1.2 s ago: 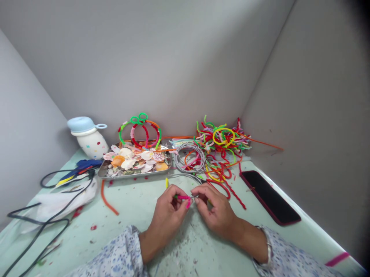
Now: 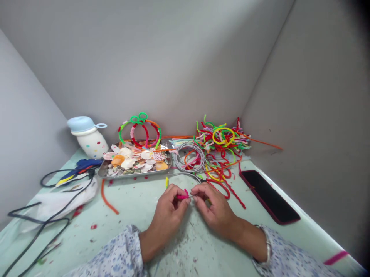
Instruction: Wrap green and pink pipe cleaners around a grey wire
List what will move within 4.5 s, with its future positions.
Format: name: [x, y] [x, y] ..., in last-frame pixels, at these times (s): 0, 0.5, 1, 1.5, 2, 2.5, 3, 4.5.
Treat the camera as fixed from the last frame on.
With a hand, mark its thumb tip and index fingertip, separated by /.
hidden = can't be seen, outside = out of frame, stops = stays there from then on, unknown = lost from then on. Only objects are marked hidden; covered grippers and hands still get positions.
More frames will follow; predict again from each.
right hand: [197, 198]/[193, 194] [193, 203]/[192, 197] [196, 196]/[195, 200] [195, 198]/[195, 201] [197, 197]/[193, 193] [197, 197]/[191, 196] stops

